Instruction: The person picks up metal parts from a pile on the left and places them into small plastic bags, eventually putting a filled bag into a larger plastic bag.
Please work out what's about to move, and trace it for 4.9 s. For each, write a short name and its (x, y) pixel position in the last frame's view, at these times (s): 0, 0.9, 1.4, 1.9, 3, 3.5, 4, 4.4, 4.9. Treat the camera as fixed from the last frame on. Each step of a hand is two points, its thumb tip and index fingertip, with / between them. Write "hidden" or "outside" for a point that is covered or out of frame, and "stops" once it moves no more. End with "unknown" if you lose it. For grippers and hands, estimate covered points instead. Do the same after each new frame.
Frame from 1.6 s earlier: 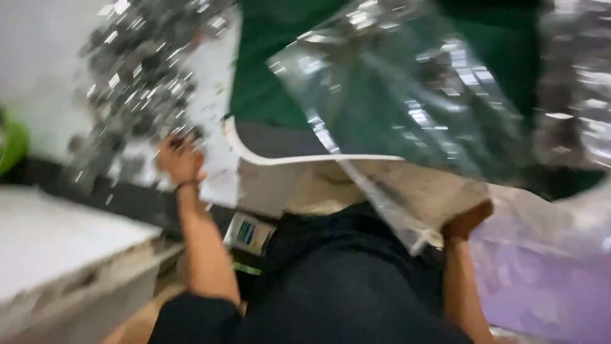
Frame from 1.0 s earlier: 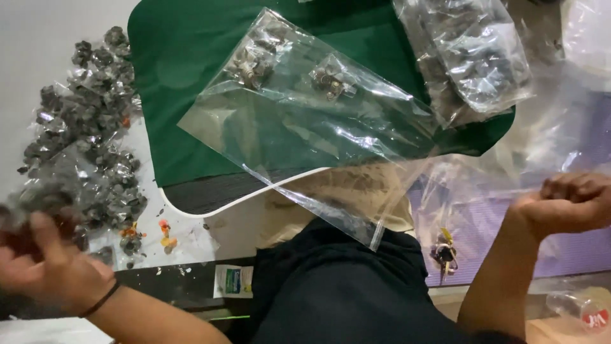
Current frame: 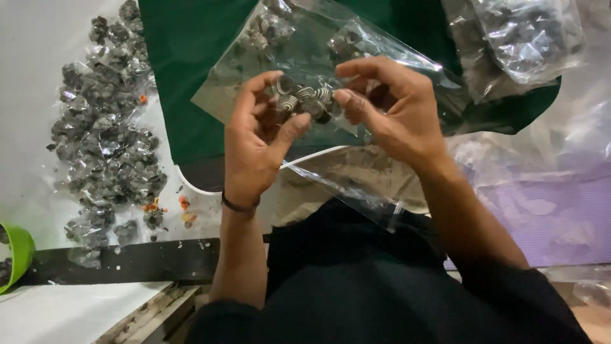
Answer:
large clear plastic bag: (320, 81) (320, 81) (320, 81) (320, 81) (320, 81) (320, 81) (320, 81) (320, 81) (338, 90)
small bag of ridged metal parts: (305, 100) (323, 113) (310, 111) (316, 116) (316, 108) (322, 113) (357, 101) (518, 107) (478, 158)
left hand: (308, 121)/(279, 74) (344, 132)/(325, 106) (318, 108)/(311, 102) (312, 106)/(311, 109) (307, 108)/(303, 90) (310, 112)/(309, 103) (319, 114)/(311, 103) (418, 147)/(410, 128) (417, 136)/(419, 128)
right hand: (335, 102)/(340, 72) (337, 100)/(334, 56) (334, 101)/(349, 42) (329, 102)/(345, 47) (326, 112)/(327, 93) (333, 111)/(335, 105) (366, 114)/(390, 66) (544, 110)/(560, 100) (489, 161)/(493, 153)

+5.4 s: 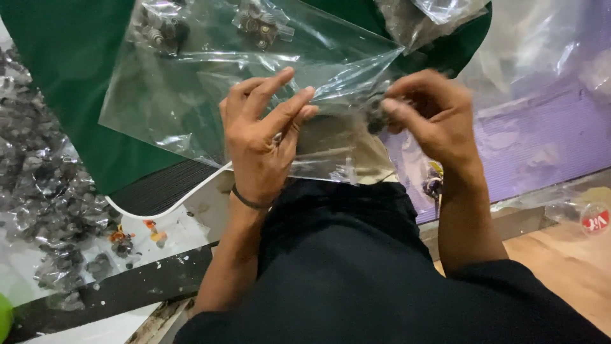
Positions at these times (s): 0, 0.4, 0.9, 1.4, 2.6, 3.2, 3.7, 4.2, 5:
large clear plastic bag: (250, 72) (252, 83) (254, 80) (246, 76) (262, 78) (270, 78) (262, 81) stops
small bag of ridged metal parts: (380, 113) (283, 115) (227, 118) (171, 121) (172, 103) (153, 92) (150, 91) (150, 86) (153, 84)
left hand: (318, 108)/(316, 90) (295, 125)/(294, 103) (290, 132)/(289, 111) (275, 134)/(267, 112) (210, 142)/(182, 126) (207, 138)/(167, 108) (215, 131)/(182, 104) (217, 130)/(184, 103) (214, 129)/(183, 108)
right hand: (387, 109)/(392, 95) (313, 132)/(308, 110) (285, 137)/(262, 103) (247, 131)/(226, 104) (204, 102)/(186, 88) (217, 102)/(181, 82) (210, 89)/(180, 57) (207, 101)/(173, 66) (207, 106)/(191, 61)

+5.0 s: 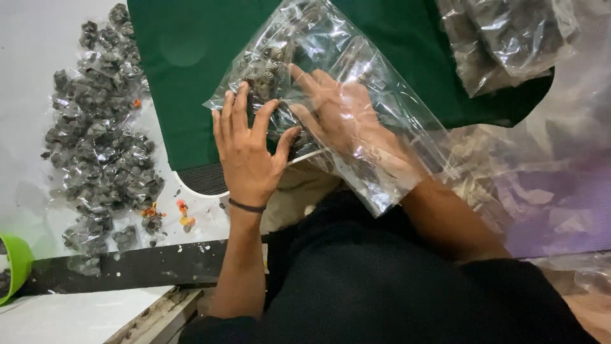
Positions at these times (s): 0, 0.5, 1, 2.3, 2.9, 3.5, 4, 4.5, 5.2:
large clear plastic bag: (329, 96) (334, 95) (333, 102) (333, 105) (346, 119) (351, 109) (354, 106) (328, 107) (328, 107)
left hand: (297, 127)/(276, 102) (297, 127)/(275, 95) (312, 111)/(285, 60) (285, 84)/(265, 39) (291, 119)/(256, 71) (296, 118)/(259, 73) (297, 118)/(261, 73) (167, 149)/(137, 127) (140, 176)/(109, 171)
right hand: (296, 104)/(294, 62) (327, 132)/(300, 95) (321, 133)/(299, 104) (342, 189)/(323, 151) unknown

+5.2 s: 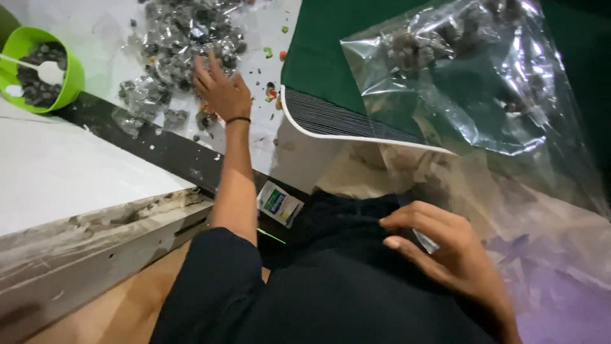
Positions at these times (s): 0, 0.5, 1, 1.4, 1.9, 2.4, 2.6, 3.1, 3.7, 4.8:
small bag of ridged metal parts: hidden hidden hidden hidden hidden hidden hidden hidden (230, 52) (312, 83)
small bag of gray metal parts: hidden hidden hidden hidden hidden hidden hidden hidden (226, 61) (280, 108)
left hand: (235, 76)/(215, 56) (244, 74)/(232, 62) (234, 76)/(229, 59) (232, 66)/(227, 63) (201, 39)/(207, 41) (250, 64)/(234, 43) (247, 68)/(237, 51) (223, 50)/(222, 49) (220, 46)/(222, 40) (289, 68)/(295, 54)
right hand: (392, 245)/(389, 229) (410, 238)/(410, 224) (413, 247)/(411, 233) (418, 240)/(420, 239) (407, 239)/(409, 236) (403, 237)/(402, 234) (403, 234)/(405, 233) (400, 239)/(397, 231) (391, 238)/(387, 220) (399, 148)/(426, 96)

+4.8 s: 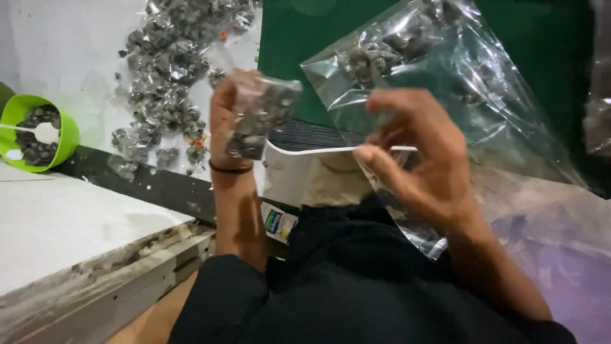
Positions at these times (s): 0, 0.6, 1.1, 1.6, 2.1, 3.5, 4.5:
small bag of ridged metal parts: (269, 107) (360, 80) (423, 114) (454, 133) (443, 138) (422, 137) (482, 122)
small bag of gray metal parts: (244, 134) (300, 115) (322, 59) (319, 3) stops
left hand: (245, 97)/(249, 83) (320, 79)/(330, 72) (323, 29)/(325, 17) (342, 13)/outside (433, 164)/(433, 121) (415, 129)/(424, 110) (455, 128)/(458, 106)
right hand: (351, 153)/(364, 104) (346, 104)/(349, 78) (403, 129)/(412, 105) (433, 142)/(448, 121) (410, 155)/(438, 135) (443, 137)/(450, 121) (467, 149)/(490, 120)

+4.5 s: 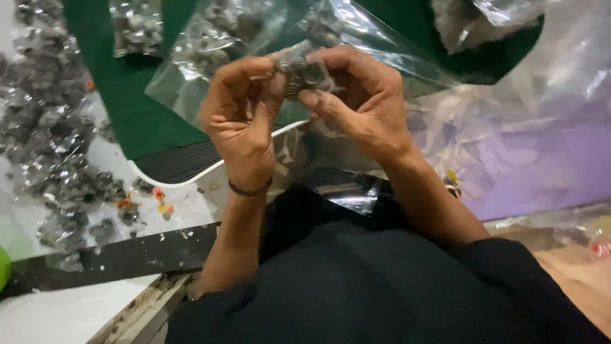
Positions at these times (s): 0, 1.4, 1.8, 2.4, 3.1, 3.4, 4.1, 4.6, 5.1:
large clear plastic bag: (291, 62) (291, 62) (291, 62) (291, 62) (323, 65) (314, 67) (313, 84) (292, 88) (318, 68)
small bag of ridged metal parts: (301, 73) (343, 87) (373, 92) (456, 142) (425, 127) (418, 146) (375, 117) (300, 143) (364, 82)
left hand: (283, 89)/(265, 68) (341, 99)/(333, 83) (375, 108)/(357, 81) (377, 161)/(380, 131) (407, 163)/(391, 130) (405, 153)/(389, 120) (401, 150)/(394, 148) (386, 166)/(393, 144) (393, 182)/(400, 159)
right hand: (306, 104)/(306, 67) (377, 116)/(406, 35) (384, 104)/(394, 72) (465, 145)/(461, 124) (429, 134)/(433, 115) (430, 153)/(424, 114) (387, 131)/(399, 101) (315, 135)/(299, 102) (371, 97)/(379, 48)

